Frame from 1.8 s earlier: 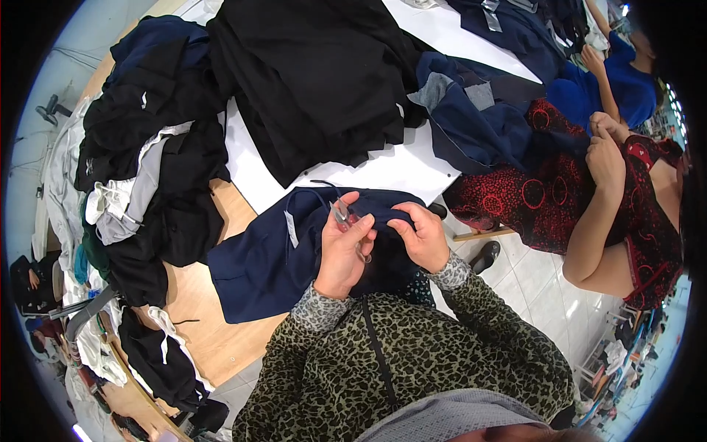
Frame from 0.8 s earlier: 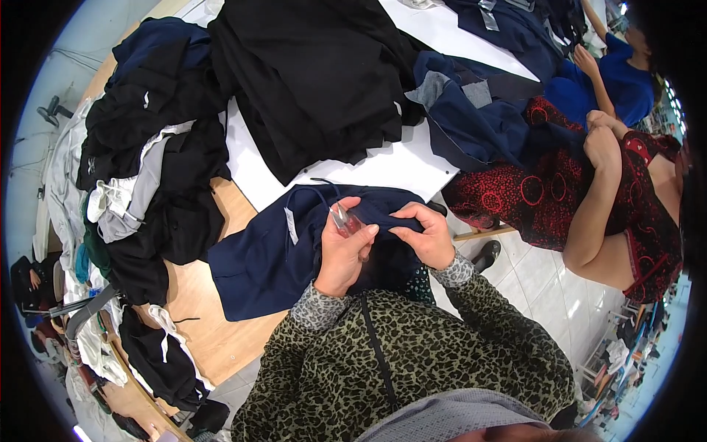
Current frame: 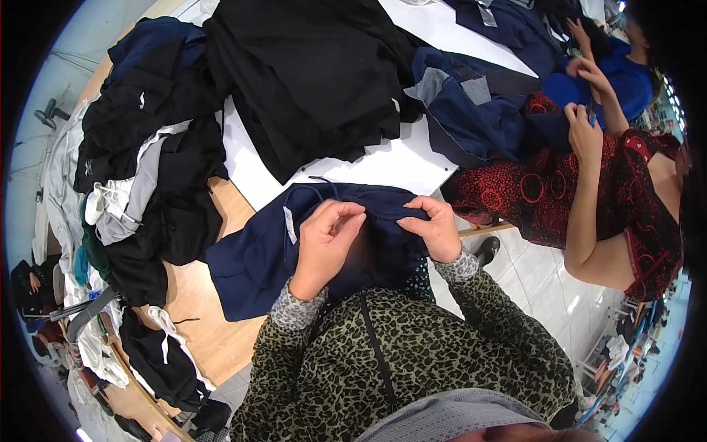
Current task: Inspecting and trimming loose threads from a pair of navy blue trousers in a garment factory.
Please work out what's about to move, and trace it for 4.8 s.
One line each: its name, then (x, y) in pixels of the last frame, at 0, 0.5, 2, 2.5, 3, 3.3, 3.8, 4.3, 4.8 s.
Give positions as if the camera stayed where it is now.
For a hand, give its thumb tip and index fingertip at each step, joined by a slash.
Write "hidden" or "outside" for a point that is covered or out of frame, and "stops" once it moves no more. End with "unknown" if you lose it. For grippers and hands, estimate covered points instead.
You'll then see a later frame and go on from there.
navy blue drawstring trousers: (292, 245) (302, 224) (302, 231) (298, 232) (323, 254) stops
small metal thread snips: (367, 223) (393, 229) (367, 211) (355, 204) (372, 198) (383, 208) stops
left hand: (365, 217)/(361, 206) (380, 227)/(382, 216) (385, 221)/(383, 213) (379, 215)/(375, 199) (378, 216)/(380, 190) (390, 225)/(382, 207) stops
right hand: (400, 221)/(400, 214) (397, 227)/(397, 216) (397, 216)/(391, 209) (391, 213)/(385, 209) (395, 220)/(392, 216) (402, 215)/(397, 211) stops

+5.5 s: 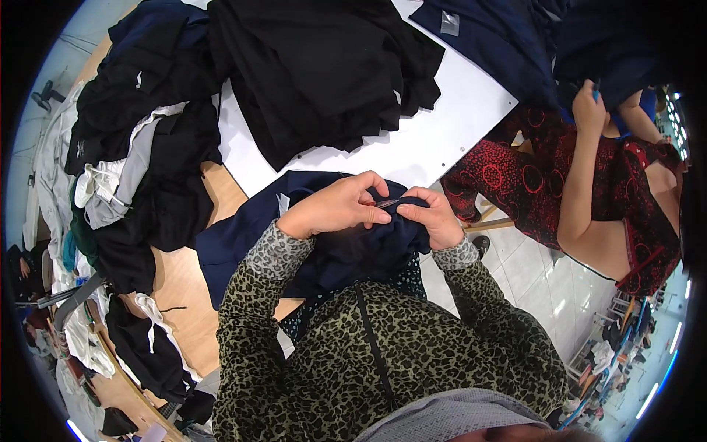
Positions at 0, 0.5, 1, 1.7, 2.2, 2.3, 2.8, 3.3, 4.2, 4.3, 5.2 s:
navy blue drawstring trousers: (321, 243) (321, 243) (321, 244) (323, 243) (325, 244) (325, 244) (324, 242) (323, 237) (304, 225) (304, 223) (299, 221)
small metal thread snips: (383, 203) (383, 200) (383, 201) (383, 197) (383, 198) (384, 197) (385, 198) (384, 184) (344, 263) (346, 264) (318, 254)
left hand: (388, 218)/(383, 199) (389, 214)/(384, 197) (388, 213)/(385, 197) (386, 206)/(379, 193) (390, 209)/(381, 194) (390, 208)/(382, 193) (391, 209)/(383, 194) (386, 196)/(382, 182) (339, 247)/(337, 246) (341, 247)/(340, 245) (344, 236)/(326, 239)

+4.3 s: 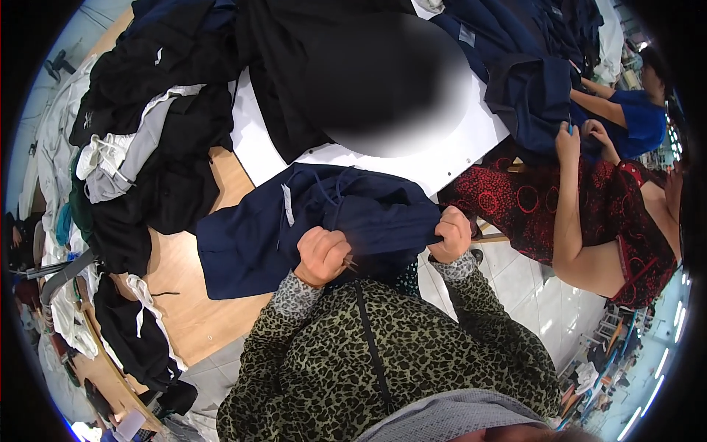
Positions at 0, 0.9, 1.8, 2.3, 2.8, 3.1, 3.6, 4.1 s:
navy blue drawstring trousers: (312, 219) (307, 216) (299, 223) stops
small metal thread snips: (350, 263) (324, 250) (326, 231) (327, 231) (326, 230) (328, 226) (344, 201) (341, 204)
left hand: (346, 245)/(346, 244) (351, 235)/(334, 236) (340, 213)/(332, 209) (344, 215)/(332, 213) (349, 214)/(330, 219) (357, 217)/(338, 224) (368, 197)/(364, 210) (364, 198)/(361, 210)
right hand: (424, 233)/(434, 227) (411, 208)/(398, 197) (415, 205)/(396, 196) (413, 205)/(395, 196) (410, 202)/(394, 193) (387, 215)/(396, 186) (385, 226)/(390, 194) (398, 216)/(394, 194)

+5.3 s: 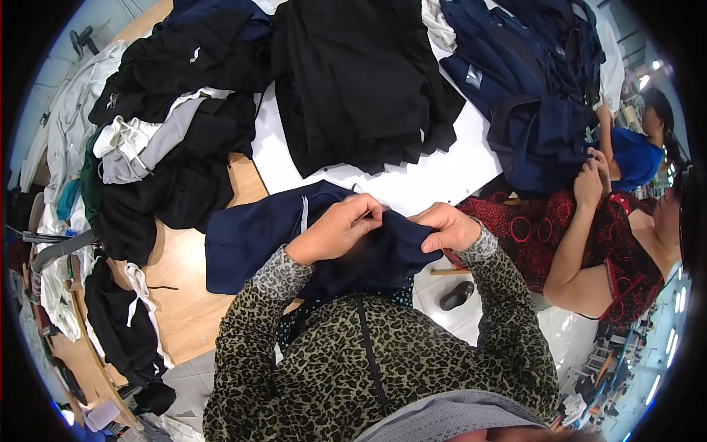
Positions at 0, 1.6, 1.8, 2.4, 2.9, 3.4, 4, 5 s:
navy blue drawstring trousers: (345, 261) (334, 239) (332, 234) (332, 236) (336, 236) (341, 247) (341, 249) (348, 235)
small metal thread snips: hidden (224, 199) (234, 208) (244, 216) (256, 215) (350, 221) (346, 223) (343, 269)
left hand: (375, 224)/(373, 217) (261, 188)/(265, 154) (261, 199)/(265, 173) (266, 207)/(269, 187) (277, 211)/(281, 197) (353, 234)/(351, 216) (358, 233)/(352, 223) (342, 254)/(346, 247)
right hand: (420, 249)/(416, 248) (431, 213)/(433, 216) (436, 197)/(447, 209) (436, 197)/(447, 211) (433, 203)/(439, 216) (402, 223)/(403, 217) (380, 251)/(377, 249) (409, 243)/(409, 242)

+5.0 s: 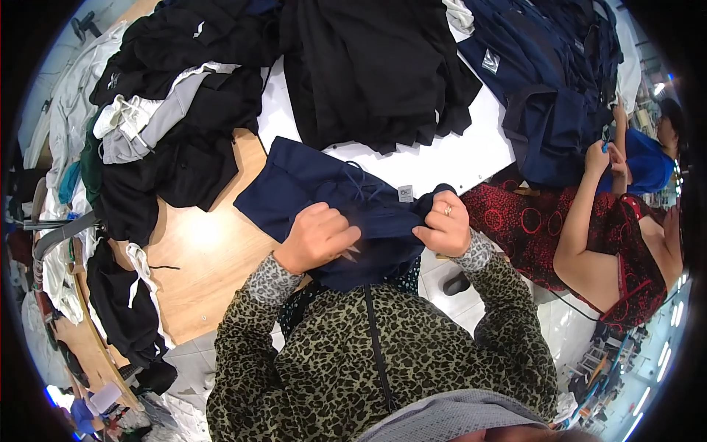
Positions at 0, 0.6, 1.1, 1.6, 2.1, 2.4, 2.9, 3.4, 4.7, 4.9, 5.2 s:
navy blue drawstring trousers: (356, 218) (354, 217) (353, 215) (344, 207) (344, 205) (344, 205) (344, 205) (344, 204) (320, 202) stops
small metal thread snips: (349, 253) (348, 270) (349, 263) (361, 263) (364, 261) (364, 260) (365, 259) (361, 258) hidden hidden hidden
left hand: (349, 237)/(353, 230) (345, 240)/(351, 242) (348, 237)/(354, 235) (360, 235)/(364, 234) (361, 231)/(366, 232) (363, 230)/(366, 231) (365, 230)/(367, 232) (360, 231)/(367, 226) (384, 202)/(379, 202) (381, 188)/(376, 195) (382, 203)/(380, 198)
right hand: (419, 229)/(419, 228) (422, 235)/(423, 236) (418, 228)/(416, 223) (399, 235)/(393, 224) (397, 231)/(395, 223) (397, 226)/(395, 221) (399, 222)/(399, 221) (401, 224)/(397, 223) (395, 219)/(391, 217) (392, 219)/(390, 215) (390, 215)/(394, 211)

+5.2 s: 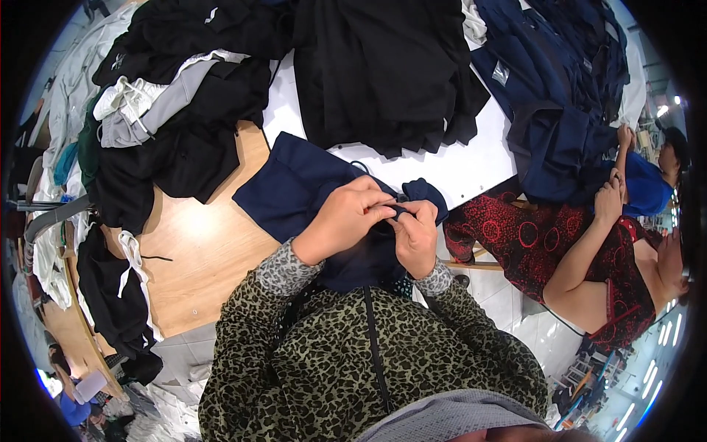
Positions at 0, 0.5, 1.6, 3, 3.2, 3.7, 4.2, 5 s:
navy blue drawstring trousers: (318, 201) (319, 201) (326, 204) (359, 225) (354, 218) stops
small metal thread snips: hidden hidden (372, 222) (330, 216) (322, 214) (325, 227) stops
left hand: (386, 208)/(385, 203) (387, 199)/(382, 199) (376, 238)/(364, 215) (356, 209)/(340, 210) (348, 206)/(335, 206) (351, 239)/(350, 214) stops
right hand: (392, 220)/(396, 216) (389, 219)/(393, 213) (395, 224)/(393, 219) (415, 208)/(411, 192) (428, 198)/(426, 192) (405, 246)/(403, 218) (408, 216)/(400, 219) (391, 221)/(387, 223)

